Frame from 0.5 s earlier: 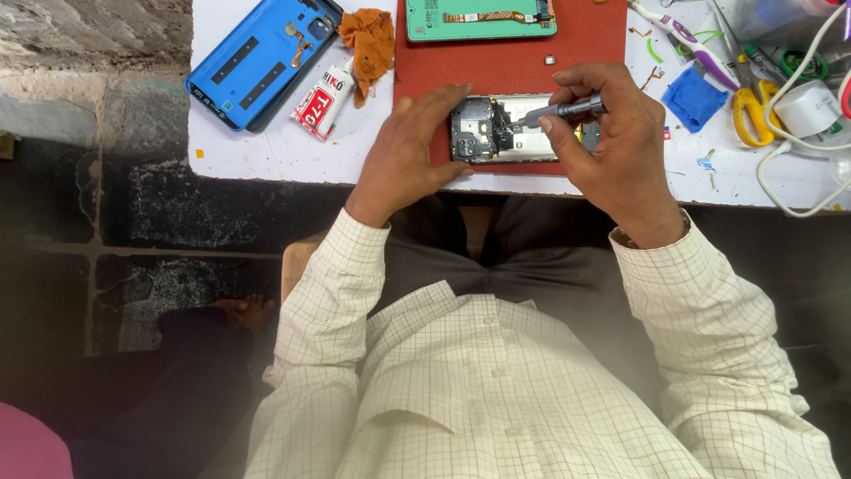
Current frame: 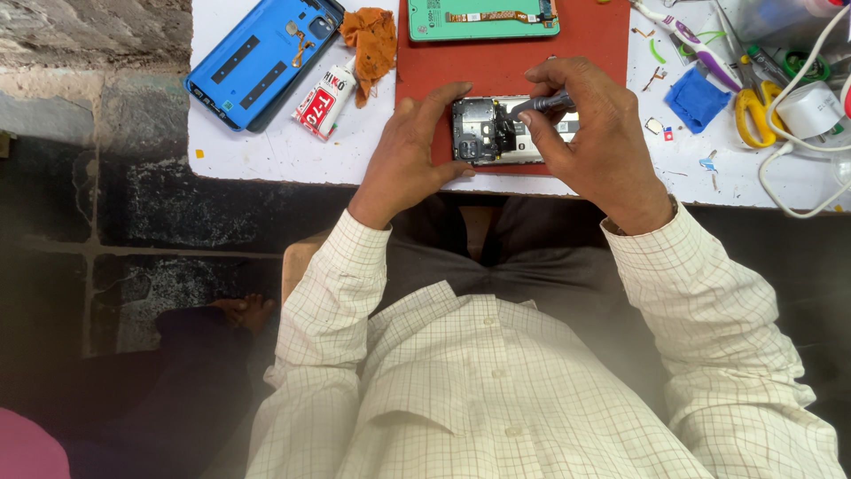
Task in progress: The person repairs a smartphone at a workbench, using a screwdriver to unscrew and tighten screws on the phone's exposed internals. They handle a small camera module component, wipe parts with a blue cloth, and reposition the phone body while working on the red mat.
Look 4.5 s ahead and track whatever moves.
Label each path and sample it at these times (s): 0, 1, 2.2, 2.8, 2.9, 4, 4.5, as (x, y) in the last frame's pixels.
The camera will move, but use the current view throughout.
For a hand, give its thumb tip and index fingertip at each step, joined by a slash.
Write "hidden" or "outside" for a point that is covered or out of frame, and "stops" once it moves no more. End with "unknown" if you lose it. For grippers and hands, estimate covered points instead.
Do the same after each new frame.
grey precision screwdriver: (543, 105) (544, 109) (553, 97) (526, 110) (513, 109) (475, 80) (476, 78)
left hand: (470, 179)/(463, 86) (471, 180)/(462, 89) (472, 179)/(462, 89) (473, 181)/(460, 83) (474, 181)/(461, 84) (465, 99)/outside (419, 50)/outside
right hand: (526, 115)/(532, 77) (532, 118)/(543, 87) (548, 107)/(565, 79) (518, 119)/(531, 86) (509, 117)/(522, 88) (434, 97)/(462, 30) (452, 94)/(455, 39)

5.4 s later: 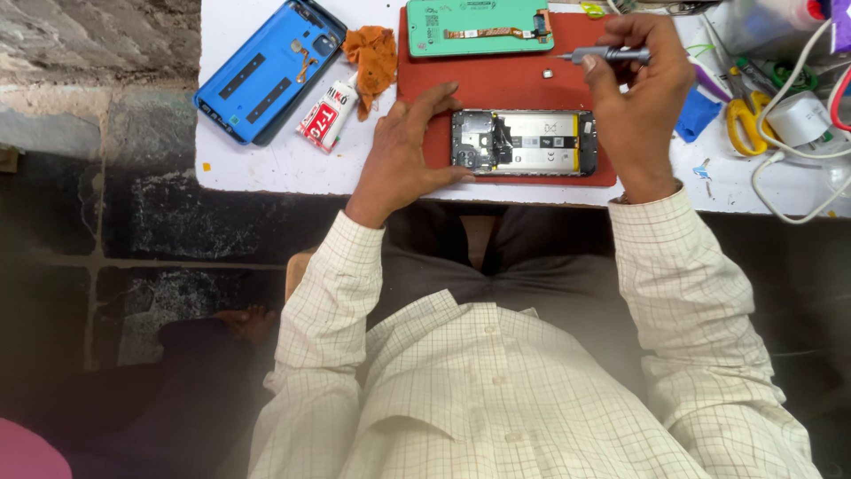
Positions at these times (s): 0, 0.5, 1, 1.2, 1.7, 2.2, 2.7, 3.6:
grey precision screwdriver: (604, 56) (588, 68) (551, 48) (548, 56) (579, 96) (570, 110) (566, 109) (560, 128)
green-backed display panel: (480, 23) (491, 17) (499, 1) (494, 6) (472, 23) stops
left hand: (468, 181)/(449, 86) (471, 47)/(461, 30) outside (469, 24)/(452, 16) (479, 81)/(486, 79) (483, 96)/(489, 102) (488, 114)/(482, 116) (481, 135)/(483, 129)
right hand: (588, 60)/(609, 33) (573, 71)/(596, 43) (541, 55)/(555, 32) (538, 59)/(549, 36) (572, 104)/(596, 87) (561, 118)/(591, 97) (567, 104)/(585, 82) (558, 128)/(581, 109)

